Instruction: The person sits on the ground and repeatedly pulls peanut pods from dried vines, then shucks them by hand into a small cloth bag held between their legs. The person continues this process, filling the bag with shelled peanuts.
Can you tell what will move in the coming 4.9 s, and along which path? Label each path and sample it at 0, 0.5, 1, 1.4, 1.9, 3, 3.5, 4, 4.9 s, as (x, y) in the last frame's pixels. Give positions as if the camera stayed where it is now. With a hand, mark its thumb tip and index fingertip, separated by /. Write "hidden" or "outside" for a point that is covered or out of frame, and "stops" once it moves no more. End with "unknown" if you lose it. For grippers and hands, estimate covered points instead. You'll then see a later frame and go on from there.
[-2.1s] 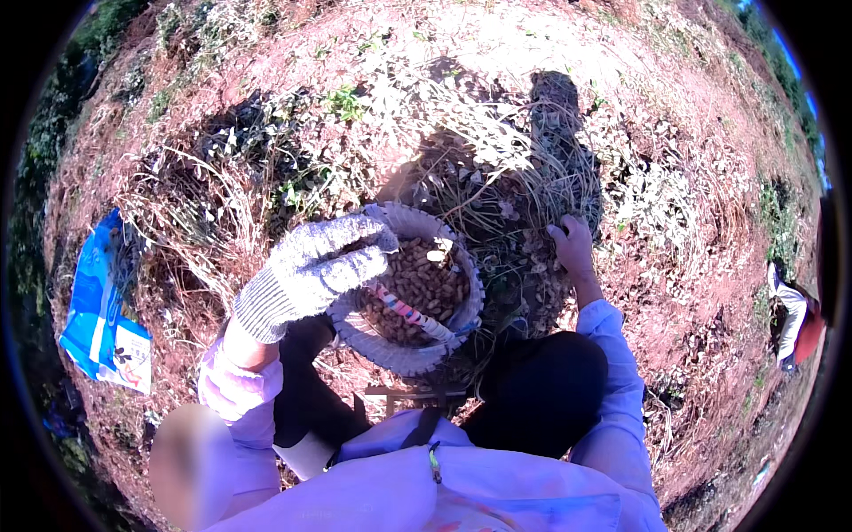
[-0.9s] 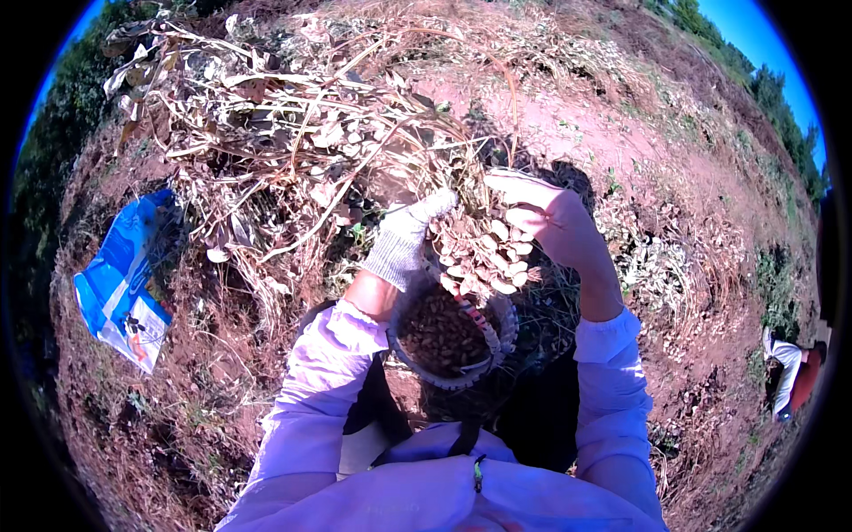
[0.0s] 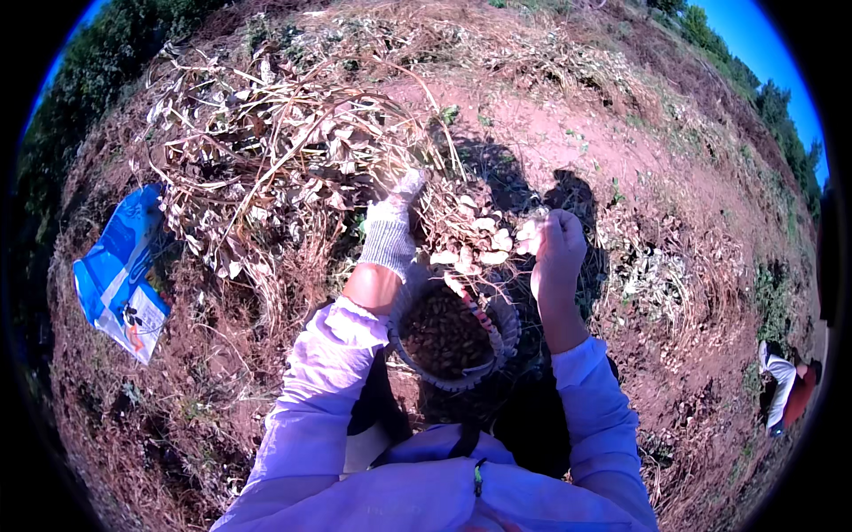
dried peanut vine bunch with pods: (346, 166) (363, 162) (366, 183) (364, 194) (363, 198) (378, 201) (381, 202) (363, 186) (385, 187)
left hand: (417, 174)/(421, 180) (437, 174)/(456, 173) (434, 195)/(444, 203) (430, 188)/(440, 194) (395, 177)/(399, 178) (402, 173)/(416, 175) (416, 194)/(424, 201) (389, 189)/(399, 195) (391, 199)/(394, 219)
right hand: (552, 216)/(547, 216) (491, 222)/(507, 187) (485, 235)/(485, 224) (464, 254)/(460, 241) (532, 221)/(530, 230) (477, 239)/(474, 239) (492, 240)/(485, 248) (473, 285)/(479, 265) (468, 274)/(460, 238)

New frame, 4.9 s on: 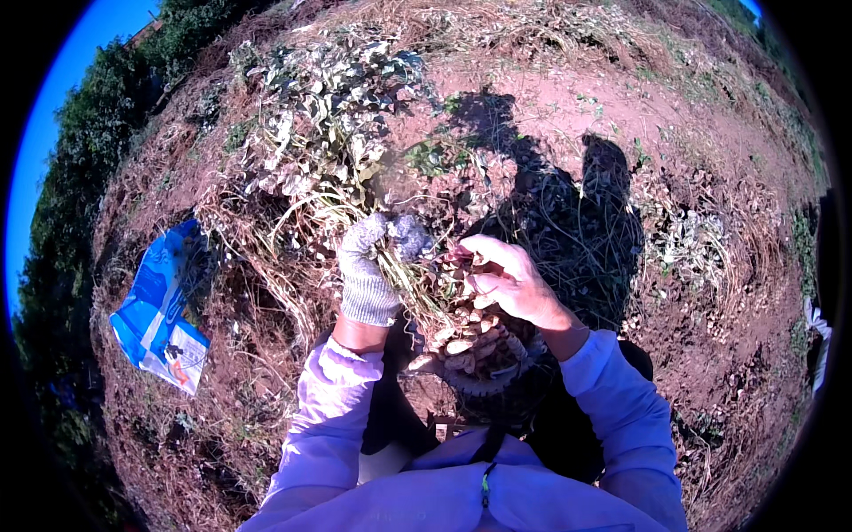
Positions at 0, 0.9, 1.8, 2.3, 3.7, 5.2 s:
left hand: (371, 219)/(380, 238) (417, 220)/(430, 227) (359, 200)/(374, 208) (349, 218)/(381, 210) (360, 211)/(389, 208) (406, 187)/(424, 185)
right hand: (473, 282)/(460, 243) (486, 239)/(474, 240) (497, 243)/(480, 240) (462, 268)/(448, 265) (476, 290)/(470, 272) (514, 272)/(508, 219)

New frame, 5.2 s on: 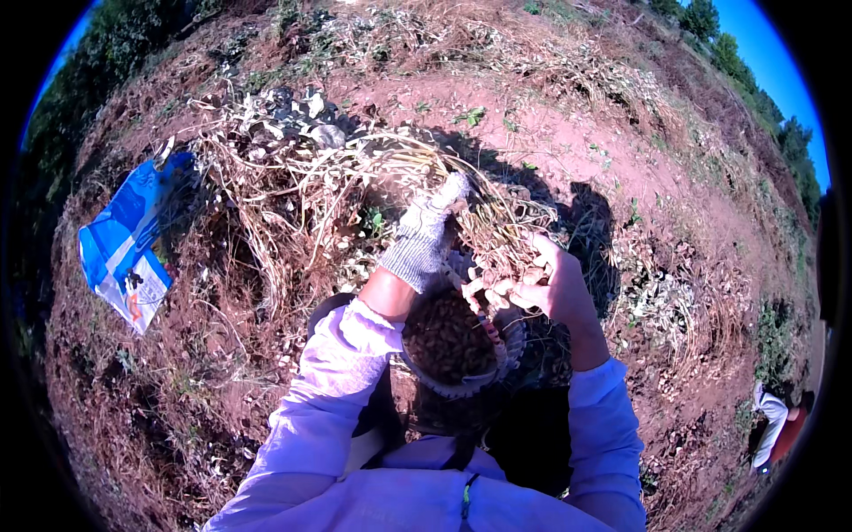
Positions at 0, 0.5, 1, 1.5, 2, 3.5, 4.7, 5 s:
dried peanut vine bunch with pods: (393, 173) (387, 183) (389, 199) (388, 203) (374, 198) (387, 206) (371, 202) (370, 204)
left hand: (450, 179)/(463, 182) (456, 174)/(466, 178) (436, 167)/(453, 164) (451, 189)/(458, 183) (411, 174)/(415, 174) (428, 183)/(437, 179) (406, 174)/(412, 179) (410, 183)/(410, 180)
right hand: (521, 284)/(527, 236) (490, 316)/(501, 313) (514, 246)/(492, 245) (484, 240)/(471, 245) (469, 311)/(474, 311) (499, 276)/(495, 269) (439, 331)/(445, 333) (517, 258)/(488, 268)

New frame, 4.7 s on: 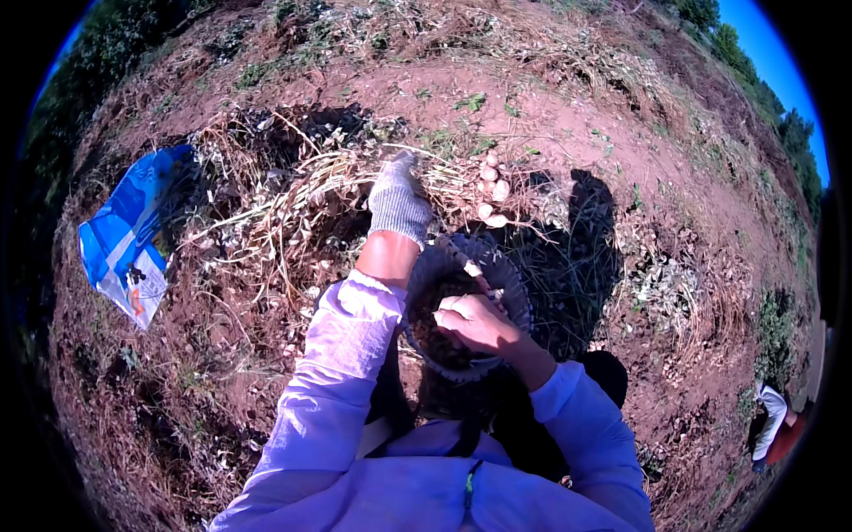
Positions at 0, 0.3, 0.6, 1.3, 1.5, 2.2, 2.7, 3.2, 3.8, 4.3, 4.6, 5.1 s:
dried peanut vine bunch with pods: (373, 184) (372, 185) (393, 177) (384, 192) (391, 195) (391, 197) (390, 194) (390, 192) (358, 189) (384, 196) (381, 197) (389, 194)
left hand: (408, 155)/(414, 160) (413, 164)/(412, 161) (437, 166)/(443, 161) (422, 165)/(433, 165) (428, 171)/(438, 169) (432, 169)/(449, 168) (429, 165)/(444, 162) (427, 162)/(445, 161) (391, 151)/(404, 151) (404, 165)/(419, 168) (410, 167)/(424, 169) (412, 167)/(424, 167)
right hand: (446, 312)/(451, 315) (524, 235)/(495, 246) (499, 243)/(489, 243) (497, 241)/(479, 238) (497, 236)/(485, 237) (505, 229)/(492, 230) (504, 229)/(493, 236) (509, 231)/(495, 236) (467, 291)/(459, 264) (497, 249)/(487, 220) (494, 251)/(488, 215) (486, 253)/(497, 208)

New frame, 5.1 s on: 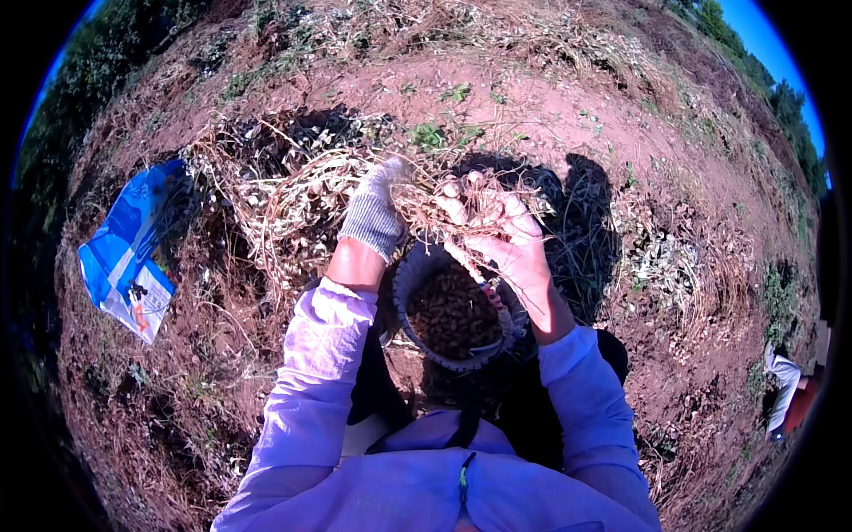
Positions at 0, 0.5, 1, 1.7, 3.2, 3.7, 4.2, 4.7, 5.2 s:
dried peanut vine bunch with pods: (373, 189) (371, 187) (359, 162) (372, 160) (358, 166) (383, 169) (374, 170) (391, 169) (391, 171)
left hand: (395, 161)/(407, 160) (401, 166)/(411, 165) (410, 164)/(415, 168) (421, 166)/(414, 170) (393, 155)/(404, 155) (422, 176)/(430, 175) (406, 175)/(415, 180) (439, 187)/(445, 193) (433, 201)/(448, 190)
right hand: (471, 239)/(480, 194) (495, 252)/(480, 206) (468, 245)/(471, 223) (463, 255)/(462, 237) (467, 297)/(469, 269) (462, 257)/(453, 240) (467, 283)/(459, 280) (456, 276)/(451, 252) (480, 248)/(474, 237)

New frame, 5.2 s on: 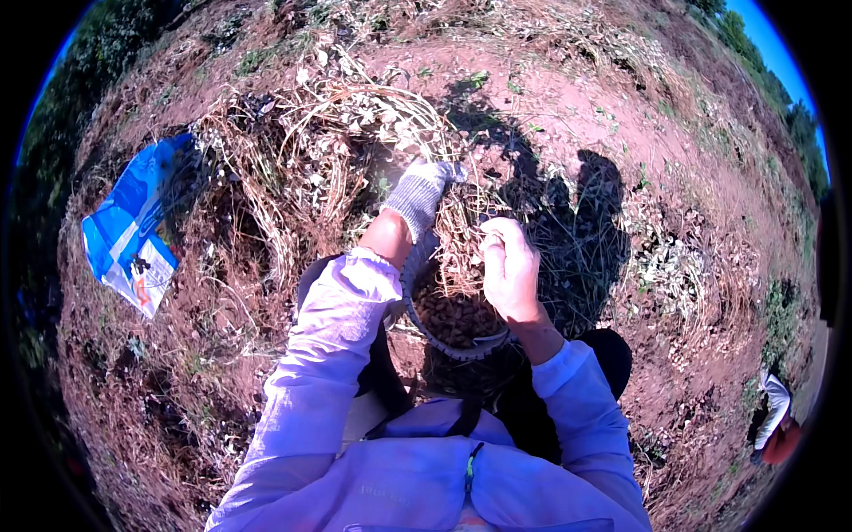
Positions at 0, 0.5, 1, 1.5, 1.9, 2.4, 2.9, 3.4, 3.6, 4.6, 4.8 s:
dried peanut vine bunch with pods: (406, 153) (401, 155) (398, 160) (391, 168) (386, 167) (374, 170) (398, 168) (409, 167) (411, 167) (422, 170) (422, 169)
left hand: (447, 186)/(463, 176) (445, 149)/(454, 147) (424, 142)/(437, 143) (391, 140)/(408, 134) (392, 142)/(419, 142) (370, 133)/(393, 134) (404, 147)/(428, 147) (444, 166)/(452, 167) (454, 174)/(462, 176) (474, 184)/(481, 189) (479, 189)/(484, 190)
right hand: (494, 238)/(488, 225) (511, 243)/(506, 232) (483, 236)/(475, 222) (453, 249)/(449, 228) (438, 252)/(436, 213) (456, 274)/(462, 265) (452, 266)/(455, 226) (474, 257)/(467, 240) (486, 275)/(468, 249) (494, 277)/(484, 257) (499, 288)/(491, 266)

